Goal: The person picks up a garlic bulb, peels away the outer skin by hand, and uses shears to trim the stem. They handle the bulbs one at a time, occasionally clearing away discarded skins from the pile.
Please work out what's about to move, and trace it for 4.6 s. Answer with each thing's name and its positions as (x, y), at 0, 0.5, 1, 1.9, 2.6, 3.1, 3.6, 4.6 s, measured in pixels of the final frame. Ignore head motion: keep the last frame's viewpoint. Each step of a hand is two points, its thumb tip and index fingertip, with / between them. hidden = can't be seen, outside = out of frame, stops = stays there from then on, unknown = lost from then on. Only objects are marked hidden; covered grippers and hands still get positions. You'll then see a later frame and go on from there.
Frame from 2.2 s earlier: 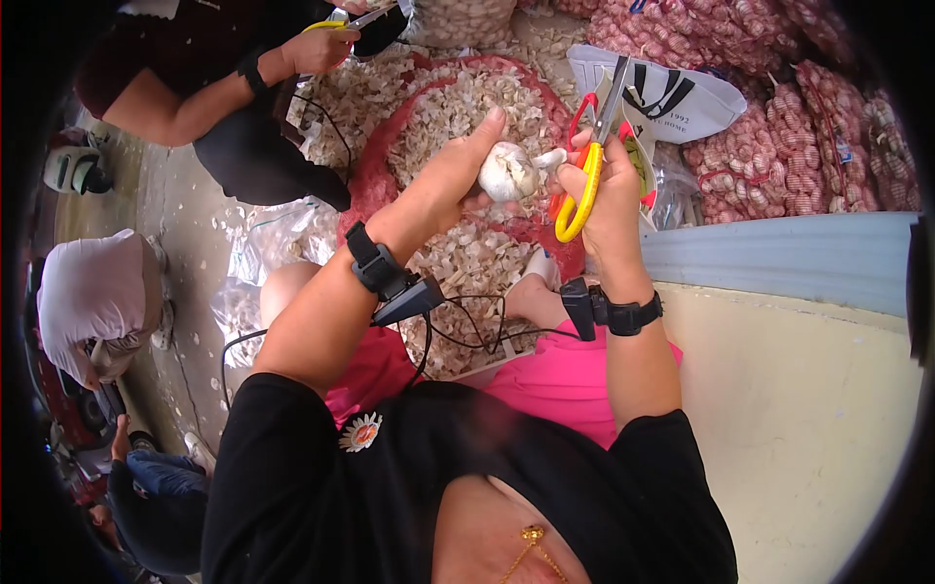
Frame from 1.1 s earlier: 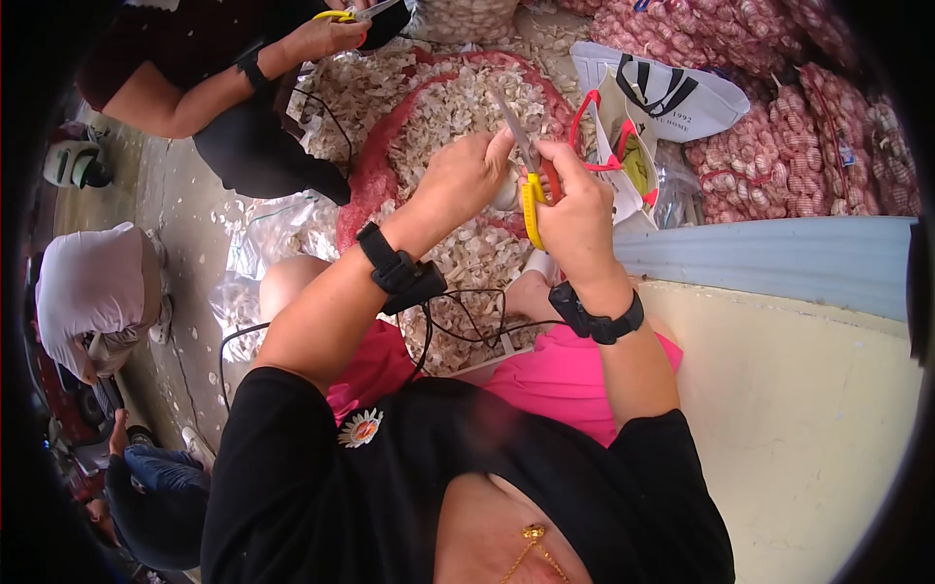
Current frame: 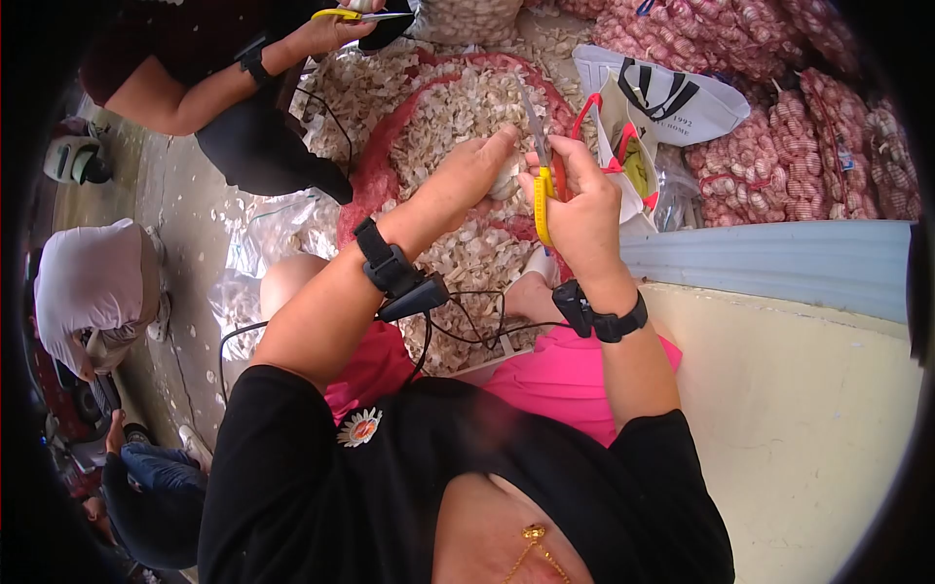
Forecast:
white garlic bulb: (507, 178) (514, 174) (516, 177) (521, 169) (519, 149) (549, 136) (539, 142) (549, 147)
yellow and red handled shears: (545, 166) (549, 162) (543, 165) (552, 157) (564, 143) (584, 141) (582, 140) (588, 146)
left hand: (511, 126)/(519, 167) (510, 127)/(524, 170) (511, 136)/(523, 164) (522, 133)/(515, 156) (508, 112)/(535, 121) (523, 148)/(520, 136) (520, 137)/(514, 145) (507, 123)/(515, 141)
right hand: (526, 176)/(545, 144) (537, 176)/(547, 143) (532, 177)/(547, 142) (533, 175)/(546, 144) (523, 168)/(537, 132) (539, 162)/(570, 123) (547, 159)/(562, 125) (584, 144)/(548, 134)

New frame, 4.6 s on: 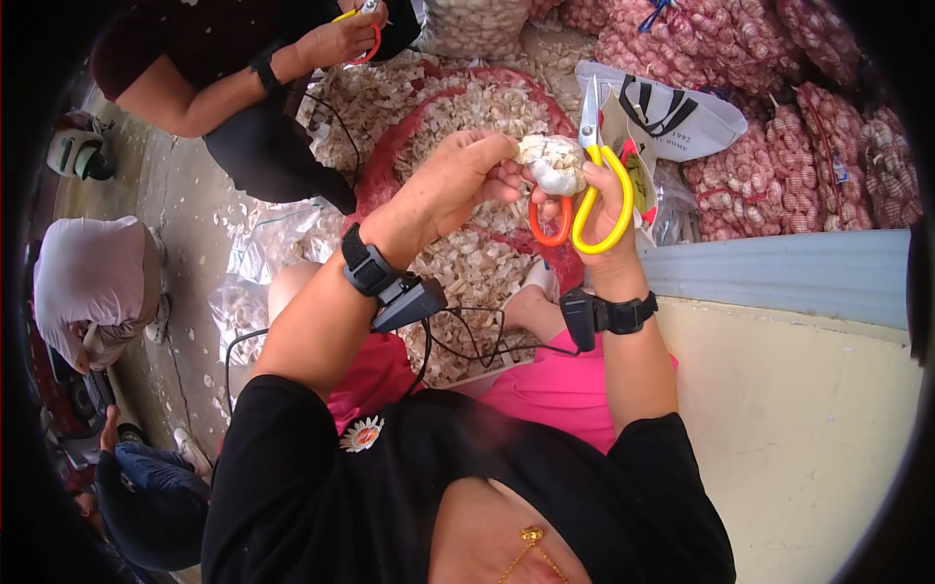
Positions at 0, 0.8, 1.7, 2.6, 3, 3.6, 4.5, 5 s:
white garlic bulb: (555, 164) (548, 167) (540, 190) (545, 194) (544, 193) (544, 182) (549, 171) (561, 162)
yellow and red handled shears: (592, 164) (585, 162) (568, 171) (566, 171) (564, 171) (582, 163) (568, 166) (587, 163)
left hand: (516, 140)/(523, 158) (545, 168)/(551, 142) (520, 172)/(531, 161) (523, 184)/(534, 174) (524, 184)/(527, 178) (479, 139)/(476, 127) (511, 161)/(505, 155) (528, 168)/(525, 157)
right hand: (588, 162)/(554, 151) (570, 164)/(555, 154) (543, 193)/(543, 166) (543, 191)/(548, 173) (539, 196)/(548, 174) (553, 186)/(558, 155) (545, 189)/(566, 155) (553, 178)/(575, 148)

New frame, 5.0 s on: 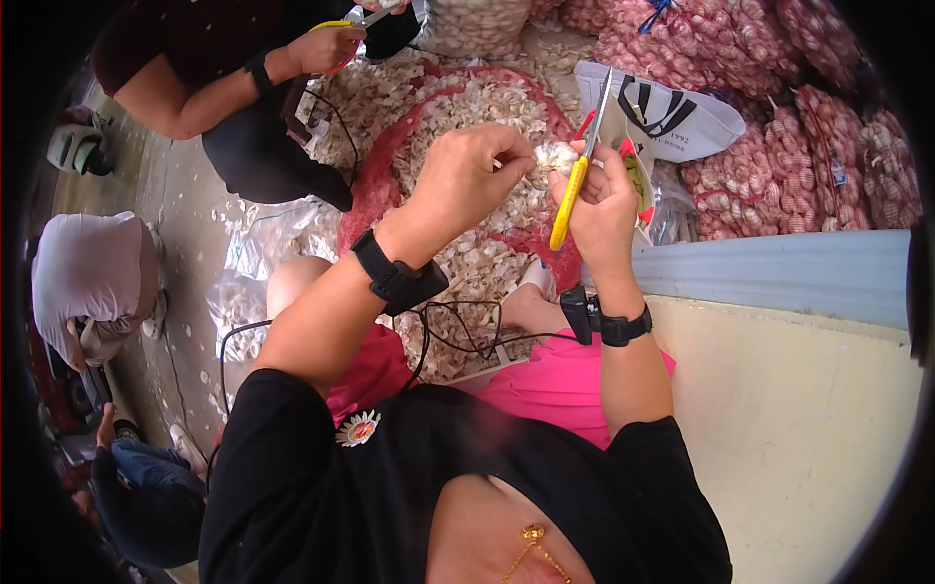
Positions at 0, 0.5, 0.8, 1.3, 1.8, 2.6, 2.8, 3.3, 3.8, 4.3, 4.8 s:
white garlic bulb: (558, 159) (558, 162) (555, 161) (548, 165) (551, 164) (541, 156) (542, 159) (542, 156) (531, 157) (542, 156) (566, 155)
yellow and red handled shears: (584, 161) (598, 158) (590, 159) (577, 163) (595, 160) (586, 157) (580, 158) (585, 157) (568, 159) (581, 157) (603, 167)
left hand: (526, 165)/(522, 154) (523, 153)/(510, 147) (527, 164)/(516, 154) (516, 167)/(510, 162) (488, 144)/(477, 142) (537, 159)/(538, 154) (541, 169)/(538, 159) (536, 153)/(532, 154) (528, 169)/(524, 138) (519, 167)/(509, 164) (515, 148)/(506, 135)
right hand: (550, 175)/(573, 146) (571, 164)/(578, 143) (554, 170)/(574, 147) (542, 175)/(567, 154) (573, 162)/(576, 148) (561, 174)/(564, 142) (560, 174)/(562, 145) (559, 176)/(570, 144) (535, 170)/(547, 153) (549, 161)/(565, 154) (586, 152)/(579, 155)

